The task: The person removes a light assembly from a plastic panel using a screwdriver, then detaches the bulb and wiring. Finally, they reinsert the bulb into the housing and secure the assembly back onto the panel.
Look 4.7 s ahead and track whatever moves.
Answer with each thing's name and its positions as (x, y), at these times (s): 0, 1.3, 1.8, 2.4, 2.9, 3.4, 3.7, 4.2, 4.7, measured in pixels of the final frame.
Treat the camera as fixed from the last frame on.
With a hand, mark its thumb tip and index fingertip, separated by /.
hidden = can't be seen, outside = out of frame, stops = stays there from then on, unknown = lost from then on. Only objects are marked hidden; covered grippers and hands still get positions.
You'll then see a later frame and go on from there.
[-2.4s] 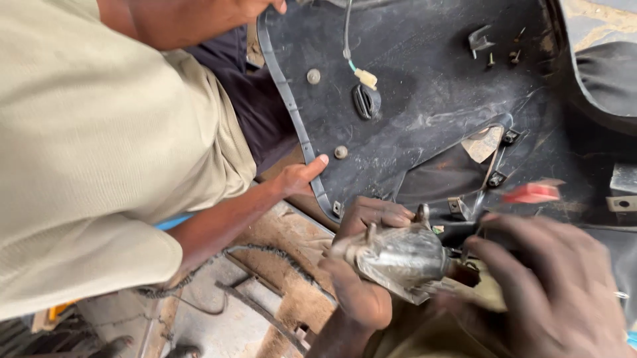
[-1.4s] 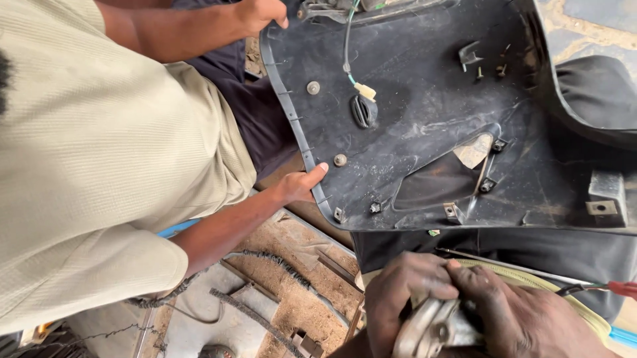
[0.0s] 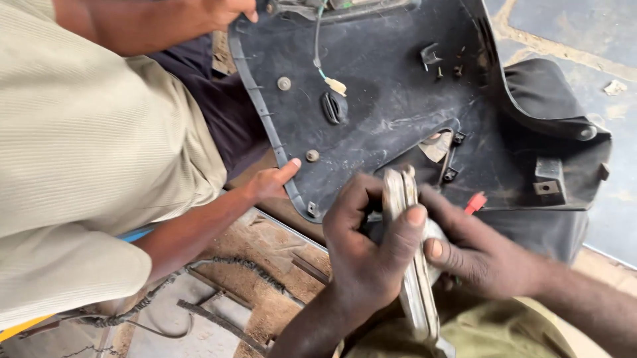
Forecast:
clear turn signal light assembly: (413, 254) (458, 261) (439, 268) (372, 282) (370, 283) (376, 278) (365, 280) (353, 259) (386, 242)
long metal screwdriver: (495, 240) (495, 240) (495, 240) (495, 240) (495, 240) (495, 240) (495, 240) (450, 233) (471, 265)
left hand: (417, 215)/(401, 205) (358, 275)/(398, 238) (329, 229)/(374, 222) (363, 317)/(351, 254) (346, 294)/(368, 258) (343, 277)/(364, 260) (323, 282)/(345, 255) (283, 281)/(334, 243) (352, 218)/(398, 198)
right hand: (429, 247)/(415, 195) (502, 296)/(530, 207) (477, 275)/(483, 215) (383, 317)/(399, 259) (381, 316)/(371, 254) (376, 312)/(360, 243) (381, 306)/(365, 250) (468, 248)/(460, 223) (484, 280)/(471, 253)

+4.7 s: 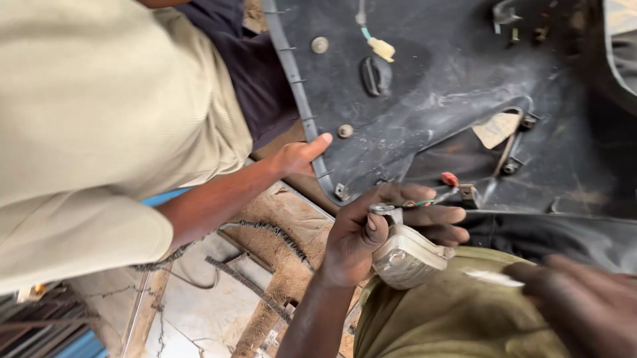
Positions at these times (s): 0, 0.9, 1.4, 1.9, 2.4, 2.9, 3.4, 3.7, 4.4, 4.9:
clear turn signal light assembly: (408, 254) (402, 223) (400, 221) (399, 222) (399, 224) (413, 225) (420, 223) (414, 228) (410, 235) (411, 234)
long metal screwdriver: (503, 279) (445, 255) (437, 254) (433, 252) (428, 249) (469, 259) (458, 242) (455, 241) (451, 246) (450, 246)
left hand: (372, 223)/(428, 205) (359, 184)/(396, 195) (373, 212)/(405, 219) (373, 220)/(408, 225) (366, 218)/(403, 222) (403, 209)/(412, 214) (399, 213)/(413, 215) (388, 217)/(404, 210) (391, 216)/(404, 219) (393, 222)/(405, 221)
right hand: (516, 296)/(504, 264) (488, 316)/(462, 261) (478, 308)/(455, 263) (481, 301)/(446, 257) (495, 287)/(447, 248) (485, 277)/(465, 260) (505, 277)/(493, 242) (506, 255)/(478, 222) (499, 256)/(468, 222) (497, 262)/(472, 231)

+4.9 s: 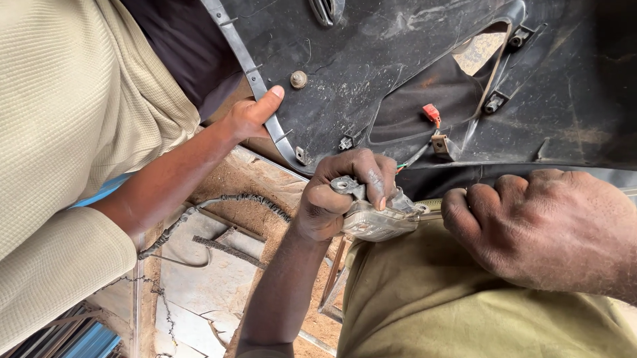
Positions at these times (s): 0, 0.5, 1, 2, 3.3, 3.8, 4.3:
clear turn signal light assembly: (380, 215) (382, 213) (391, 213) (382, 209) (345, 212) (350, 317) (364, 289)
long metal screwdriver: (433, 213) (434, 212) (450, 228) (421, 222) (498, 202) hidden hidden
left hand: (358, 204)/(373, 200) (357, 209)/(376, 198) (366, 201)/(380, 197) (363, 219)/(383, 208) (191, 171)/(223, 150) (98, 277)/(173, 290) (141, 270)/(217, 246)
right hand: (487, 223)/(457, 191) (487, 224)/(460, 190) (491, 262)/(472, 216) (462, 255)/(458, 207) (451, 282)/(469, 184) unknown

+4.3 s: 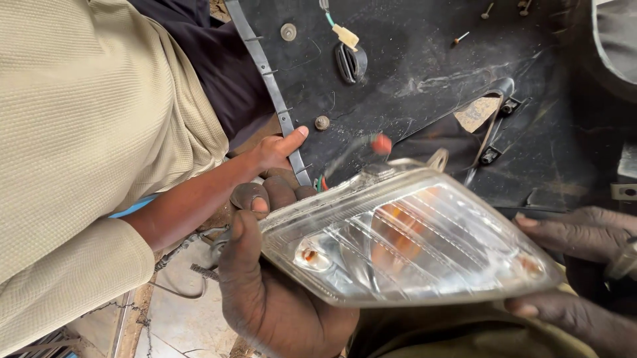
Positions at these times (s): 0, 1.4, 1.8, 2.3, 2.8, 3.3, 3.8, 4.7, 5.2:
clear turn signal light assembly: (400, 237) (414, 170) (414, 178) (397, 174) (388, 183) (374, 174) (372, 184) (379, 270) (388, 257)
long metal screwdriver: hidden outside (561, 228) (491, 233) (476, 237) (453, 218) (459, 220) (425, 259) (435, 266)
left hand: (240, 210)/(287, 205) (298, 187)/(318, 135) (311, 195)/(316, 126) (310, 139)/(311, 134) (319, 163)/(309, 152) (335, 165)/(312, 146) (340, 164)/(315, 140) (321, 276)/(339, 250) (398, 296)/(374, 234)

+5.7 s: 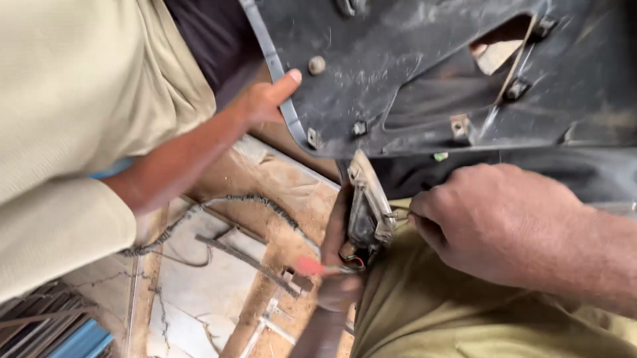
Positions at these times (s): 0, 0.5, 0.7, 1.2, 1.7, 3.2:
clear turn signal light assembly: (368, 209) (338, 228) (342, 233) (344, 222) (374, 231) (401, 215)
long metal screwdriver: (402, 214) (394, 235) (395, 241) (410, 248) hidden hidden
left hand: (373, 251)/(339, 187) (355, 226)/(317, 207) (366, 236)/(320, 203) (372, 213)/(322, 182) (404, 227)/(335, 190) (427, 223)/(382, 171)
right hand: (427, 232)/(439, 232) (443, 261)/(404, 202) (469, 277)/(406, 225) (439, 271)/(399, 219) (462, 271)/(432, 232) unknown

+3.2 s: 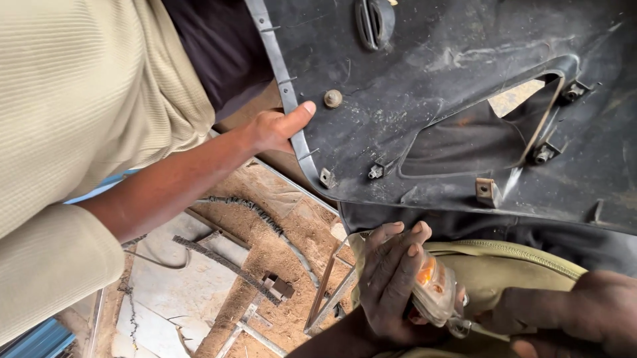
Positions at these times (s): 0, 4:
clear turn signal light assembly: (434, 288) (455, 272)
left hand: (462, 297)/(416, 235) (449, 298)/(439, 241)

